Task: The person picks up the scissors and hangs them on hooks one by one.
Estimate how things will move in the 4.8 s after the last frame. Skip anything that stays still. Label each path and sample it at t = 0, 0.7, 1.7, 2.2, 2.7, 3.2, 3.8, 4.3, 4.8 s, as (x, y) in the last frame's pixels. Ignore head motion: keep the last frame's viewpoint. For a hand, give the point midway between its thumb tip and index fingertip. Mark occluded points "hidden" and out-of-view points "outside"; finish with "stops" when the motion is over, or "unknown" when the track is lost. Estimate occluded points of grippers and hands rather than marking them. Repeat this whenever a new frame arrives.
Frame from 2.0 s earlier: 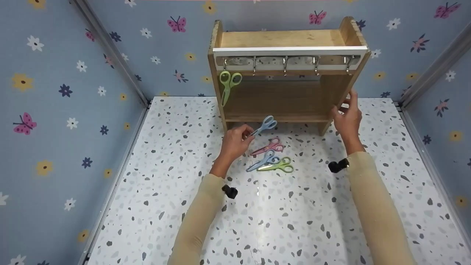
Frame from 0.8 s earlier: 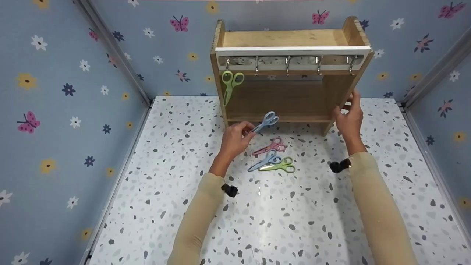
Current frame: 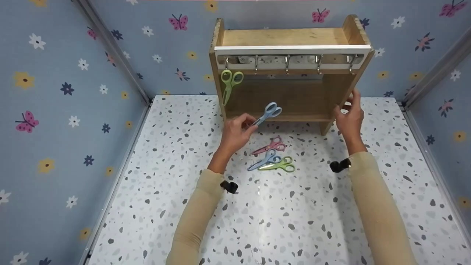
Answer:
light blue scissors: (267, 115) (264, 105) (260, 92) (257, 87) stops
left hand: (251, 121) (249, 114) (246, 103) (246, 99) (245, 99) (246, 100) (246, 103) (244, 106) (242, 106)

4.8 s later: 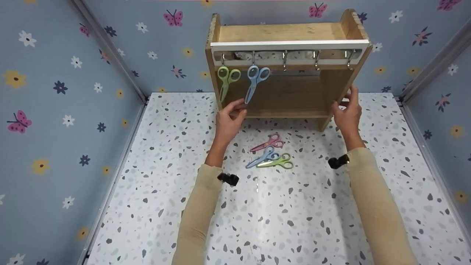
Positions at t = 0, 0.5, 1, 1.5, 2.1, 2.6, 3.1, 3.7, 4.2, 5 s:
left hand: (240, 103) (241, 102) (240, 105) (239, 111) (244, 119) (248, 124) (251, 130) (253, 138) (253, 145) (252, 152)

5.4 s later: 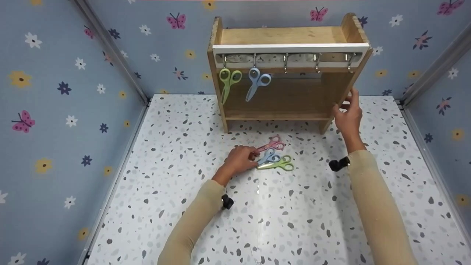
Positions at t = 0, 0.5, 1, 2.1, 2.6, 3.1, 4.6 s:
light blue scissors: (265, 158) (265, 159) (265, 158) (265, 158) (265, 158) (267, 160) (269, 149)

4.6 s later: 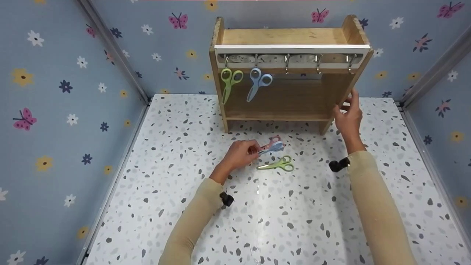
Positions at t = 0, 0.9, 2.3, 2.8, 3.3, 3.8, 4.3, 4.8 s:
light blue scissors: (269, 149) (272, 143) (277, 128) (278, 121) (281, 114) (280, 108) (281, 102) (281, 96)
left hand: (254, 150) (259, 143) (262, 132) (263, 126) (266, 120) (265, 115) (266, 110) (267, 105)

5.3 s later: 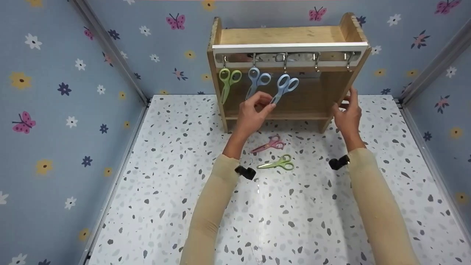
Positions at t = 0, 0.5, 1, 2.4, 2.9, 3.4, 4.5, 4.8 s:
left hand: (268, 100) (271, 96) (271, 95) (267, 105) (266, 105) (265, 107) (264, 120) (263, 125)

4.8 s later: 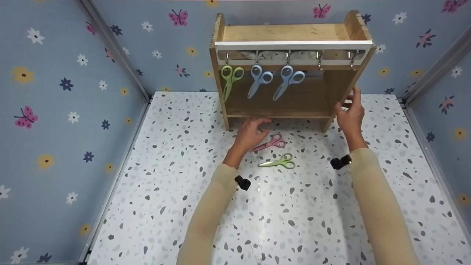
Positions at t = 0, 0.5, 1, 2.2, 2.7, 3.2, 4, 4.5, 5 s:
left hand: (265, 123) (264, 131) (264, 135) (258, 141) (258, 142) stops

